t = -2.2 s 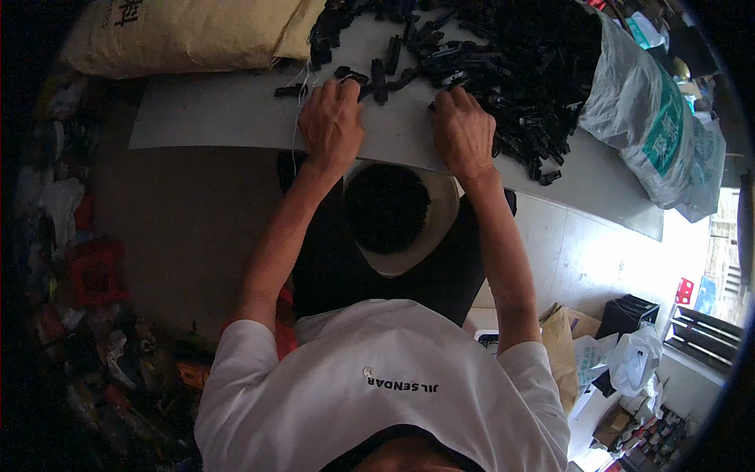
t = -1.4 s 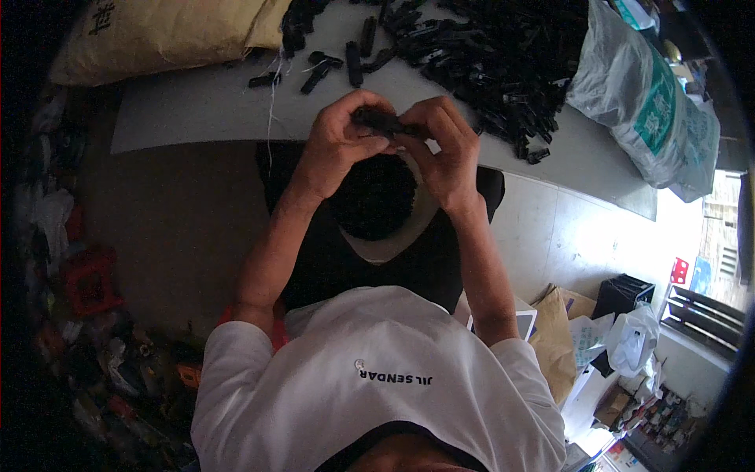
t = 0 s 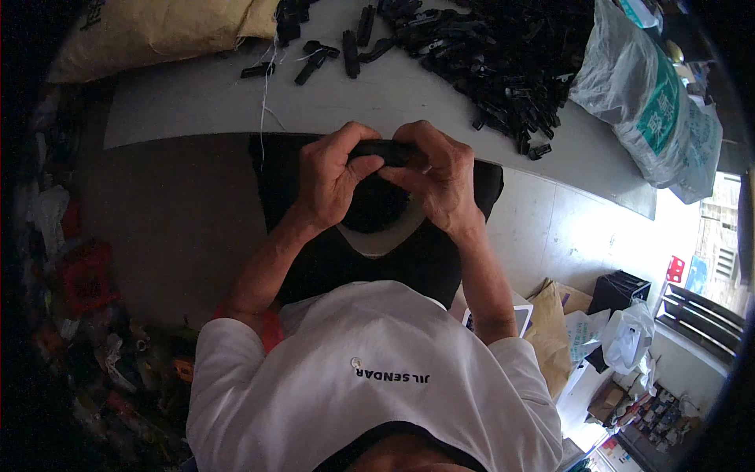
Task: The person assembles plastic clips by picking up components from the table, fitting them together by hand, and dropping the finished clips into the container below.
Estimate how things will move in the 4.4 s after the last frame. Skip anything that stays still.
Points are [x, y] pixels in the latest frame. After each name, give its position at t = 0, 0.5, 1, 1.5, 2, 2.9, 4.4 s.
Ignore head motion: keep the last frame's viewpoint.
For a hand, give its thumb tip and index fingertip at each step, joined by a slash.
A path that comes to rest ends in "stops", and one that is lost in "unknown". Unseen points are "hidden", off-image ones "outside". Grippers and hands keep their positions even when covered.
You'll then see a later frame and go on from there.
black plastic clip half: [380, 147] [382, 171] [362, 150] hidden hidden hidden hidden
black plastic clip half: [389, 156] [388, 177] [368, 156] hidden hidden hidden hidden
black plastic clip half: [350, 53] [350, 53] [350, 53] [350, 53] [351, 66] [375, 101] [367, 170]
black plastic clip half: [309, 68] [309, 68] [309, 68] [342, 85] [373, 103] [408, 117] [383, 173]
left hand: [383, 156]/[375, 143] [383, 179]/[372, 160] [365, 157]/[356, 126] [304, 50]/[308, 30] [356, 42]/[350, 30] [389, 100]/[393, 99] [377, 177]/[368, 151]
right hand: [384, 176]/[398, 147] [376, 188]/[387, 166] [387, 184]/[397, 166] [318, 92]/[320, 82] [381, 116]/[386, 100] [399, 128]/[406, 108] [377, 187]/[388, 161]

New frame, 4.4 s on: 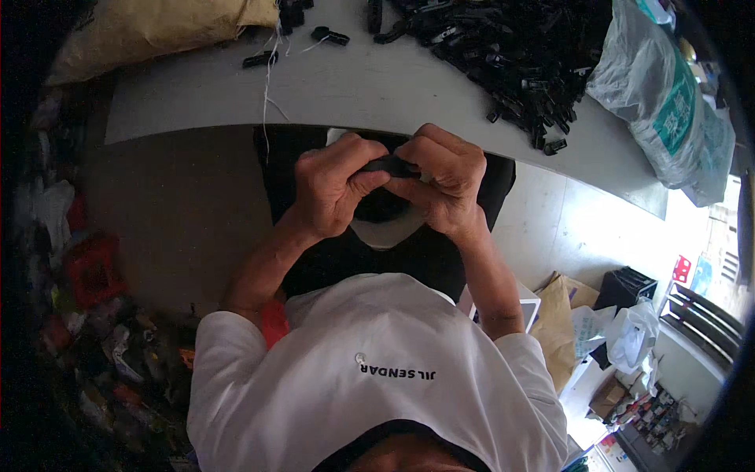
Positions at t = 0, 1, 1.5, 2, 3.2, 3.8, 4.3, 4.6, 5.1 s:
black plastic clip half: [330, 37] [430, 104] [451, 106] [443, 114] [406, 162] hidden hidden hidden hidden
black plastic clip half: [374, 14] [374, 14] [369, 4] [413, 101] [392, 157] hidden hidden hidden hidden
black plastic clip half: [260, 60] [260, 60] [260, 60] [260, 60] [260, 60] [260, 60] [193, 119] [322, 131] [448, 150]
left hand: [391, 173]/[382, 144] [335, 30]/[335, 19] [361, 10]/[360, 1] [414, 100]/[426, 91] [405, 162]/[396, 144] [294, 96]/[286, 79] [195, 124]/[188, 119] [306, 143]/[299, 123] [388, 47]/[388, 25]
right hand: [391, 182]/[402, 156] [431, 122]/[439, 112] [452, 115]/[449, 102] [435, 124]/[437, 112] [402, 181]/[414, 149] [394, 171]/[405, 150] [362, 172]/[369, 159] [346, 161]/[348, 142] [466, 145]/[455, 132]

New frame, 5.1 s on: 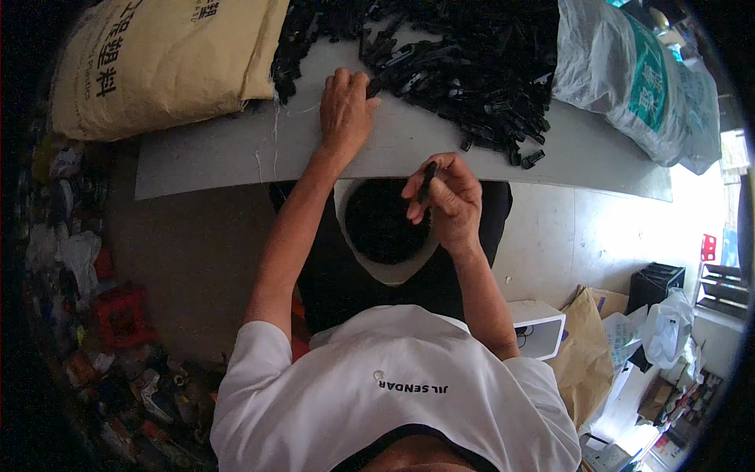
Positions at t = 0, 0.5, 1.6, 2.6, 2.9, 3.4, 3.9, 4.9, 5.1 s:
black plastic clip half: [426, 183] [413, 159] [407, 175] [405, 194] [401, 197] [394, 213] hidden hidden hidden
black plastic clip half: [373, 87] [362, 117] [390, 168] [395, 186] [390, 189] [386, 207] hidden hidden hidden
left hand: [370, 101]/[366, 82] [350, 120]/[359, 106] [390, 159]/[405, 163] [401, 198]/[397, 183] [395, 198]/[394, 187] [393, 217]/[384, 198] [402, 99]/[409, 78] [347, 115]/[336, 106] [352, 124]/[352, 105]
right hand: [439, 176]/[431, 166] [416, 173]/[418, 162] [408, 189]/[412, 176] [406, 210]/[420, 195] [400, 213]/[413, 186] [395, 226]/[404, 200] [419, 113]/[416, 99] [410, 119]/[420, 100] [420, 114]/[425, 92]

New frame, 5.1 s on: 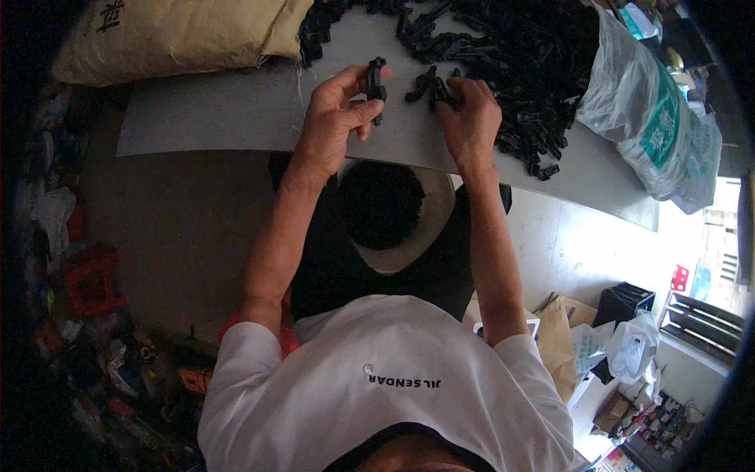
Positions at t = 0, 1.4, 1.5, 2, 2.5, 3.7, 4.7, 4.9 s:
black plastic clip half: [375, 88] [391, 134] [391, 133] [406, 144] [409, 153] hidden hidden hidden
black plastic clip half: [446, 94] [429, 136] [429, 133] [420, 155] [418, 164] hidden hidden hidden
black plastic clip half: [419, 87] [419, 87] [419, 87] [419, 87] [419, 87] hidden [390, 118] [397, 132]
black plastic clip half: hidden [437, 97] [437, 97] [437, 97] [437, 97] [432, 78] [422, 109] [420, 129]
left hand: [381, 103]/[383, 82] [410, 137]/[413, 133] [412, 141]/[414, 131] [419, 161]/[425, 130] [422, 170]/[418, 147] [413, 91]/[419, 68] [379, 95]/[390, 99] [395, 107]/[407, 115]
right hand: [444, 105]/[453, 84] [427, 143]/[436, 128] [431, 146]/[439, 133] [421, 165]/[436, 152] [418, 179]/[435, 163] [429, 89]/[443, 77] [432, 122]/[444, 109] [424, 141]/[434, 133]

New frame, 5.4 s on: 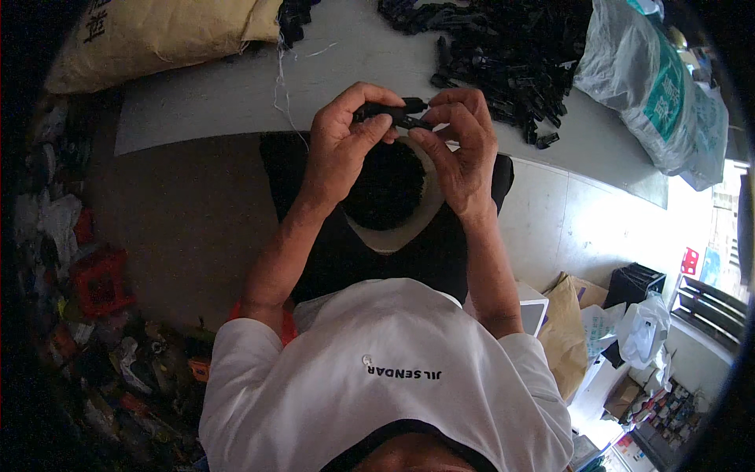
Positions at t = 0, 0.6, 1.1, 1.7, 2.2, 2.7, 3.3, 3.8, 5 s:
black plastic clip half: [388, 109] [392, 123] [392, 132] hidden hidden hidden hidden hidden hidden
black plastic clip half: [413, 123] [401, 133] [399, 140] hidden hidden hidden hidden hidden hidden
black plastic clip half: hidden hidden hidden hidden hidden [394, 53] [399, 64] [405, 77] [413, 123]
black plastic clip half: hidden [450, 85] [450, 85] [450, 85] [433, 86] [440, 90] [436, 104] [435, 105] [431, 139]
left hand: [392, 118]/[399, 104] [400, 138]/[401, 112] [393, 140]/[388, 134] [387, 112]/[380, 92] [414, 46]/[425, 20] [389, 66]/[388, 49] [383, 73]/[386, 52] [410, 68]/[411, 69] [420, 139]/[420, 107]
right hand: [414, 133]/[427, 123] [404, 147]/[419, 131] [399, 153]/[416, 123] [418, 141]/[435, 117] [440, 100]/[443, 91] [436, 103]/[445, 92] [435, 118]/[440, 104] [437, 116]/[440, 109] [422, 152]/[439, 137]

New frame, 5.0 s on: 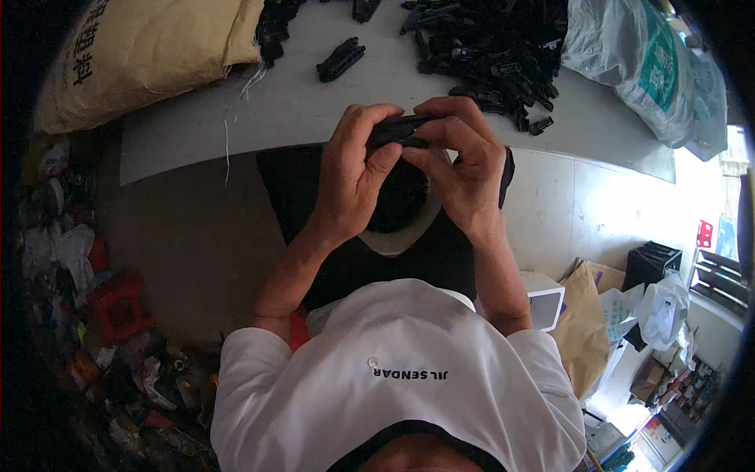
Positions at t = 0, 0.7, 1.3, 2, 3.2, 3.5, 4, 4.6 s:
black plastic clip half: [393, 126] [392, 142] [385, 159] hidden hidden hidden hidden hidden
black plastic clip half: [409, 140] [400, 149] [391, 162] hidden hidden hidden hidden hidden
black plastic clip half: [344, 64] [344, 64] [344, 64] [360, 58] [380, 111] [375, 115] [376, 120] [378, 135]
black plastic clip half: hidden hidden hidden [414, 69] [406, 111] [404, 122] [393, 132] [393, 144]
left hand: [400, 141]/[399, 108] [394, 147]/[387, 137] [384, 167]/[377, 148] [354, 70]/[350, 54] [381, 107]/[392, 99] [392, 124]/[391, 109] [396, 136]/[389, 106] [388, 139]/[383, 131]
right hand: [406, 153]/[421, 136] [395, 169]/[408, 132] [390, 184]/[399, 153] [431, 78]/[430, 67] [404, 118]/[410, 110] [400, 132]/[413, 115] [396, 148]/[408, 131] [389, 164]/[398, 135]

